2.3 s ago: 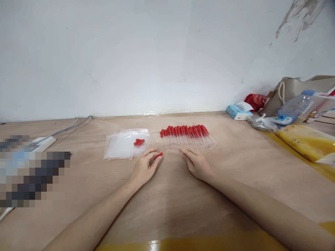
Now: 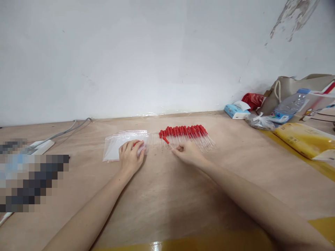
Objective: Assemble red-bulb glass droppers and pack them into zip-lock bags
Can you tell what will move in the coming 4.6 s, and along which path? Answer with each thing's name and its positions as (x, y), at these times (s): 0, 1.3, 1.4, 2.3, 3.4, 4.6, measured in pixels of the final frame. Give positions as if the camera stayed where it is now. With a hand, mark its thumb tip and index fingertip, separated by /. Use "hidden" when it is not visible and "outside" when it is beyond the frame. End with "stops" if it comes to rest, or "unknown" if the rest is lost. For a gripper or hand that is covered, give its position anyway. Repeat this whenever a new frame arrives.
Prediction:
red rubber bulb: (165, 139) (157, 135) stops
red rubber bulb: hidden (146, 146) (145, 146) (144, 149) (161, 161) (163, 165)
clear glass dropper tube: (172, 148) hidden hidden (160, 143) stops
clear glass dropper tube: hidden (155, 139) (155, 139) (176, 154) (173, 160) (172, 165)
left hand: (144, 149)/(144, 143) (145, 149)/(146, 145) (145, 150)/(146, 144) (146, 149)/(147, 147) (164, 162)/(165, 160) (166, 166)/(166, 163)
right hand: (174, 150)/(175, 155) (155, 141)/(156, 143) (157, 141)/(158, 143) (183, 159)/(177, 157) (181, 162)/(177, 162) (178, 165)/(178, 168)

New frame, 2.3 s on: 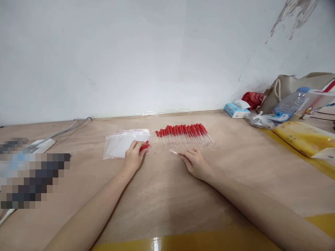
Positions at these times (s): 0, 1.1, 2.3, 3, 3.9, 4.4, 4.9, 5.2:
red rubber bulb: (144, 147) (162, 159) (164, 163) (169, 135) hidden hidden hidden hidden
red rubber bulb: hidden (145, 147) (145, 147) (145, 147) (144, 148) (151, 151) (161, 158) (161, 158)
clear glass dropper tube: (176, 153) (173, 158) (172, 163) hidden hidden hidden hidden hidden
clear glass dropper tube: hidden hidden hidden (156, 140) (168, 140) (177, 141) (174, 156) (172, 157)
left hand: (147, 147)/(147, 146) (164, 161)/(165, 159) (166, 164)/(167, 161) (145, 149)/(147, 145) (145, 149)/(148, 148) (153, 152)/(154, 150) (163, 160)/(164, 158) (163, 160)/(165, 157)
right hand: (183, 157)/(178, 155) (181, 161)/(177, 160) (178, 163)/(178, 166) (167, 136)/(169, 140) (155, 136)/(154, 137) (183, 147)/(178, 144) (184, 157)/(178, 156) (181, 160)/(176, 159)

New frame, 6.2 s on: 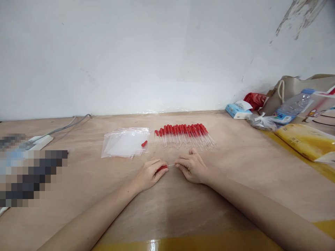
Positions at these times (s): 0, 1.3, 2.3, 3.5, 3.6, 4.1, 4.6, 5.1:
red rubber bulb: (163, 167) (160, 133) hidden hidden hidden hidden hidden hidden
red rubber bulb: (144, 144) (144, 143) (146, 147) (161, 158) (161, 157) (162, 158) (163, 162) (164, 165)
clear glass dropper tube: (154, 139) (154, 139) (156, 141) (172, 158) (171, 158) (171, 157) (170, 162) (171, 164)
left hand: (167, 169)/(168, 169) (147, 149)/(148, 146) (146, 150)/(147, 142) (162, 159)/(164, 159) (162, 159)/(165, 158) (162, 159)/(164, 158) (165, 163)/(166, 163) (167, 167)/(167, 167)
right hand: (178, 164)/(176, 167) (158, 137)/(164, 140) (164, 144)/(166, 145) (176, 158)/(177, 159) (175, 159)/(177, 160) (176, 157)/(177, 159) (174, 160)/(177, 162) (173, 161)/(176, 167)

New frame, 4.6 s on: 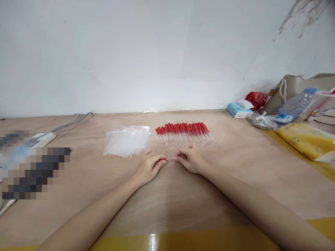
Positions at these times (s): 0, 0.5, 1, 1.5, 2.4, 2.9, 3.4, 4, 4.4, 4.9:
red rubber bulb: (164, 160) (165, 162) (153, 148) (150, 129) (155, 131) stops
clear glass dropper tube: (171, 160) (171, 161) (164, 153) (152, 144) (156, 139) stops
clear zip-lock bag: hidden hidden hidden hidden (124, 143) (124, 143) (120, 141) (156, 145) (170, 165) (171, 165)
left hand: (166, 161)/(167, 161) (167, 164)/(168, 164) (159, 150)/(155, 143) (155, 133)/(153, 130) (161, 156)/(164, 151) (158, 169)/(163, 158) (130, 146)/(128, 146) (144, 154)/(149, 149) (159, 174)/(165, 161) unknown
right hand: (175, 158)/(177, 160) (173, 158)/(176, 164) (172, 158)/(169, 160) (180, 155)/(178, 155) (179, 158)/(175, 155) (188, 166)/(181, 156) (188, 166)/(181, 156) (188, 166)/(181, 156) (189, 156)/(184, 153) (177, 133)/(178, 133)

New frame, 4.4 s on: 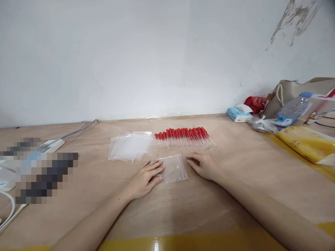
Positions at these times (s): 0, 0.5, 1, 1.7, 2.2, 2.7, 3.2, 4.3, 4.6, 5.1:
red-bulb glass dropper: hidden (178, 136) (184, 135) (196, 153) (179, 165) (175, 167) (174, 171) stops
red-bulb glass dropper: hidden hidden hidden hidden hidden hidden hidden (195, 135) (202, 151) (187, 161)
right hand: (190, 159)/(185, 157) (178, 137)/(179, 138) (184, 136)/(184, 137) (196, 149)/(200, 149) (186, 168)/(183, 164) (185, 169)/(183, 166) (188, 163)/(187, 165) (191, 137)/(193, 133) (198, 152)/(208, 141) (190, 162)/(192, 159)

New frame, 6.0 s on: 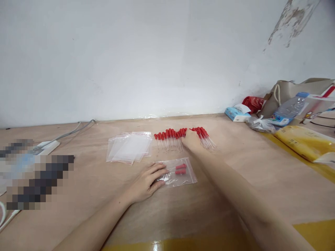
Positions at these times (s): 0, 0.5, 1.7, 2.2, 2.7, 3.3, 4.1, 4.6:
red-bulb glass dropper: (185, 137) (191, 133) (174, 166) stops
red-bulb glass dropper: hidden hidden hidden hidden (182, 138) (207, 151) (190, 166) (177, 174)
right hand: (185, 139)/(184, 135) (188, 133)/(192, 126) (188, 166)/(188, 163) (191, 150)/(189, 149) (182, 138)/(181, 132) (205, 151)/(212, 139) (197, 165)/(196, 163) (192, 167)/(186, 167)

